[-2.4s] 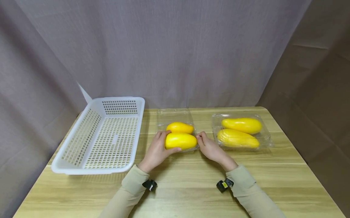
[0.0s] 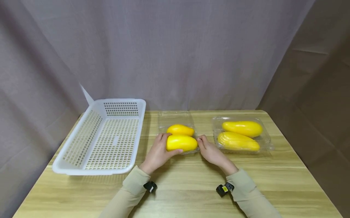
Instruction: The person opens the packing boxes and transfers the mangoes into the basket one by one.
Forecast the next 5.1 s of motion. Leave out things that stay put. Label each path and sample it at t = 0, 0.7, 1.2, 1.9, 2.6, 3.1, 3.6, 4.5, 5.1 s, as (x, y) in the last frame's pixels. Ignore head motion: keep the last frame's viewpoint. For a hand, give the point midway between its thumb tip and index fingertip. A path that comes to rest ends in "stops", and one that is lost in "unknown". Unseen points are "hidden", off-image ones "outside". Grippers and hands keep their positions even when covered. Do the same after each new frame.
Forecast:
large yellow mango: (182, 143) (181, 143) (181, 143) (182, 143) (181, 143) (181, 143) (182, 142) (183, 140) (184, 135)
left hand: (183, 141) (182, 141) (182, 141) (182, 141) (182, 141) (181, 141) (183, 140) (184, 138) (186, 134)

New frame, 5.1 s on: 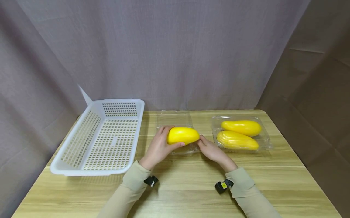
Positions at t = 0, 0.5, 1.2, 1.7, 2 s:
large yellow mango: (183, 135) (188, 131) (202, 112) (208, 99) (199, 92)
left hand: (185, 134) (189, 130) (203, 111) (208, 99) (200, 92)

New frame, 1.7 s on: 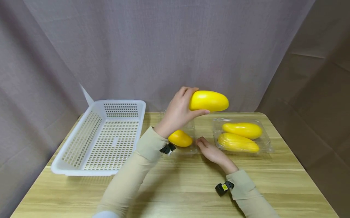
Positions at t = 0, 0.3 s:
large yellow mango: (209, 101) (201, 94)
left hand: (209, 101) (201, 94)

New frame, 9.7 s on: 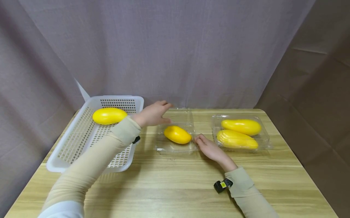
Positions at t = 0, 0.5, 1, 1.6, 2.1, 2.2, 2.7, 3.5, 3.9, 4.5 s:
small orange-yellow mango: (178, 134) (178, 134) (179, 135) (179, 135) (181, 137) (181, 138) (183, 142) (180, 141) (178, 137) (176, 125)
left hand: (179, 115) (184, 125) (185, 133) (185, 135) (185, 138) (186, 139) (187, 142) (185, 142) (182, 138) (180, 127)

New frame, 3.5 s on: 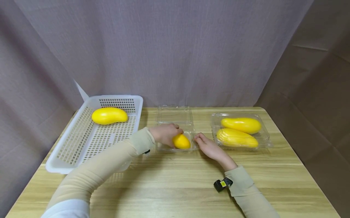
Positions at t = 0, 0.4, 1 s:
small orange-yellow mango: (180, 140) (177, 137) (175, 125)
left hand: (184, 141) (182, 138) (179, 126)

